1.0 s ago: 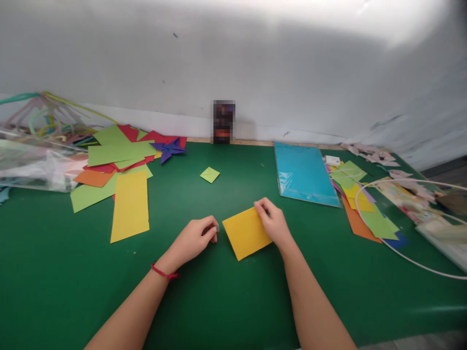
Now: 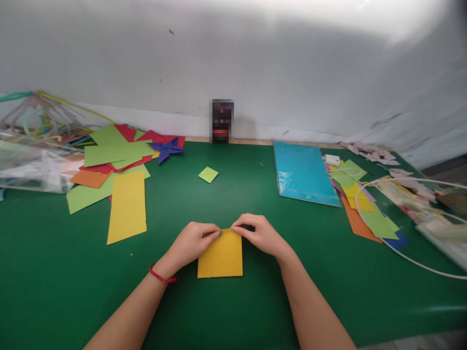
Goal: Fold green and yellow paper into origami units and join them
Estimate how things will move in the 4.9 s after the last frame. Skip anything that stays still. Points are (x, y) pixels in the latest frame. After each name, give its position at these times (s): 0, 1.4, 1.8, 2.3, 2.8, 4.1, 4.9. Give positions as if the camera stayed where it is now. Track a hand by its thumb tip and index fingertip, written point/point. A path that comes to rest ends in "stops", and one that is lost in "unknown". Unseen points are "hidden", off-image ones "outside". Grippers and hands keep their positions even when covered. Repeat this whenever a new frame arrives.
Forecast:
yellow paper sheet: (220, 254) (226, 236) (215, 222) (212, 231) (221, 225) (220, 219) (220, 219)
left hand: (220, 232)/(224, 240) (213, 218)/(213, 227) (210, 215)/(208, 218) (215, 225)/(219, 230) (209, 218)/(211, 221) (222, 219)/(220, 200) unknown
right hand: (234, 228)/(230, 232) (243, 210)/(244, 217) (242, 211)/(239, 206) (220, 242)/(216, 209) (238, 215)/(228, 214) (249, 203)/(252, 211) (248, 206)/(252, 215)

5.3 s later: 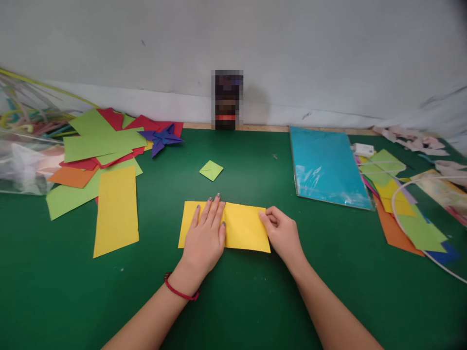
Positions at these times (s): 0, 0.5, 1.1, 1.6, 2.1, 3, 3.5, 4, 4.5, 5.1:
yellow paper sheet: (225, 226) (226, 227) (225, 224) (225, 226) (225, 226) (225, 225) (225, 225) hidden hidden (204, 226)
yellow paper piece: hidden hidden hidden hidden hidden hidden hidden (249, 227) (261, 220) (259, 190)
right hand: (260, 213)/(265, 223) (259, 216)/(268, 228) (260, 223)/(265, 234) (260, 227)/(265, 239) (261, 228)/(267, 241) (261, 234)/(265, 247) (262, 237)/(266, 247) (263, 241)/(268, 253) (273, 237)/(278, 246) (250, 221)/(243, 212)

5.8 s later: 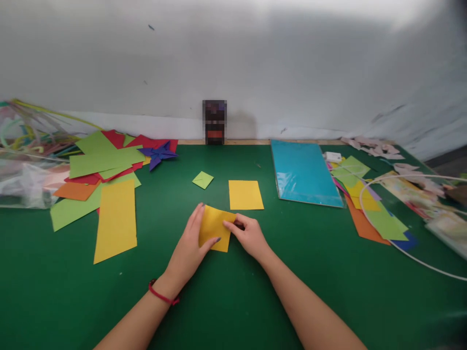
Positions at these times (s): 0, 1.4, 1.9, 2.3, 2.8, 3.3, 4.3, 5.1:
left hand: (213, 234)/(204, 206) (180, 220)/(178, 202) (210, 234)/(208, 213) (208, 232)/(208, 212) (206, 232)/(208, 212) (206, 229)/(209, 211) (211, 230)/(209, 210) (209, 232)/(208, 210)
right hand: (226, 222)/(226, 226) (236, 224)/(236, 228) (239, 216)/(241, 227) (238, 219)/(243, 231) (239, 219)/(245, 232) (240, 227)/(245, 238) (240, 228)/(247, 242) (239, 231)/(242, 238)

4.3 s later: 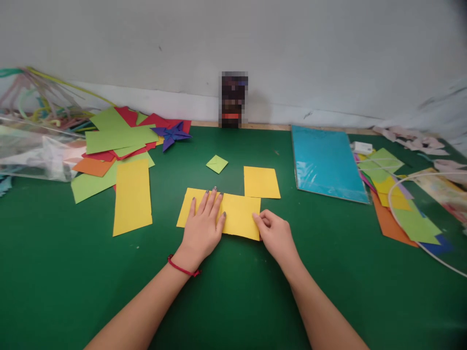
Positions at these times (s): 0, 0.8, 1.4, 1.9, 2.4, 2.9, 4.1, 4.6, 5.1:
yellow paper sheet: (221, 213) (221, 211) (222, 207) (203, 205) (203, 205) (204, 205) (201, 209) stops
yellow paper square: hidden hidden hidden (244, 209) (244, 209) (244, 207) (234, 195) (205, 202) (191, 195)
left hand: (224, 214)/(222, 195) (222, 216)/(222, 194) (232, 227)/(225, 201) (234, 227)/(225, 202) (235, 227)/(225, 202) (234, 227)/(225, 201) (199, 204)/(202, 187) (212, 213)/(216, 195) (212, 208)/(210, 188)
right hand: (255, 214)/(261, 229) (254, 217)/(256, 225) (258, 209)/(256, 214) (256, 212)/(259, 221) (256, 212)/(260, 222) (255, 216)/(259, 223) (246, 209)/(249, 204) (230, 203)/(234, 187) (251, 198)/(252, 187)

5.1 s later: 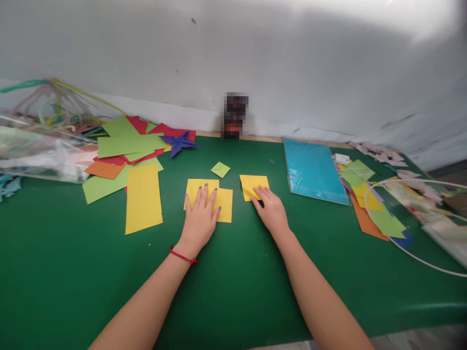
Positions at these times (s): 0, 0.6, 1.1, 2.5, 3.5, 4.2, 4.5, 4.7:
yellow paper piece: (255, 188) (232, 208) (238, 217) (233, 213) stops
left hand: (219, 207)/(217, 189) (242, 217)/(242, 213) (251, 241)/(237, 241) (234, 214)/(234, 197) unknown
right hand: (253, 199)/(253, 190) (244, 218)/(236, 207) (248, 221)/(237, 207) (262, 204)/(268, 217) (262, 207)/(267, 219) stops

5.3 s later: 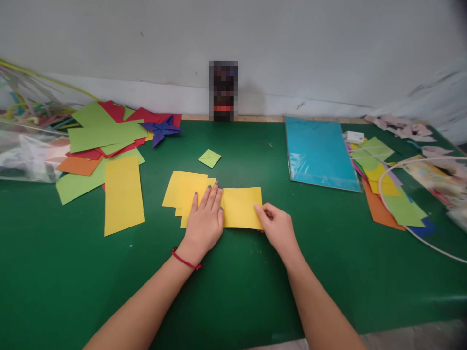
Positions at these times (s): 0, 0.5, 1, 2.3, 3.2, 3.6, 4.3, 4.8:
yellow paper piece: (223, 208) (204, 208) (204, 208) (205, 208) (206, 209) (209, 209) (224, 195) (225, 196)
yellow paper square: hidden (243, 210) (244, 208) (274, 186) (261, 185) stops
left hand: (222, 208)/(223, 189) (222, 208)/(223, 190) (222, 208)/(223, 189) (224, 208)/(224, 189) (201, 199)/(198, 197) (203, 200)/(203, 190) (209, 199)/(203, 177) (213, 209)/(217, 205)
right hand: (257, 206)/(262, 220) (258, 208)/(263, 223) (258, 215)/(261, 227) (290, 199)/(300, 189) (253, 213)/(244, 206) (224, 197)/(221, 189) (241, 188)/(246, 197) (241, 187)/(242, 193)

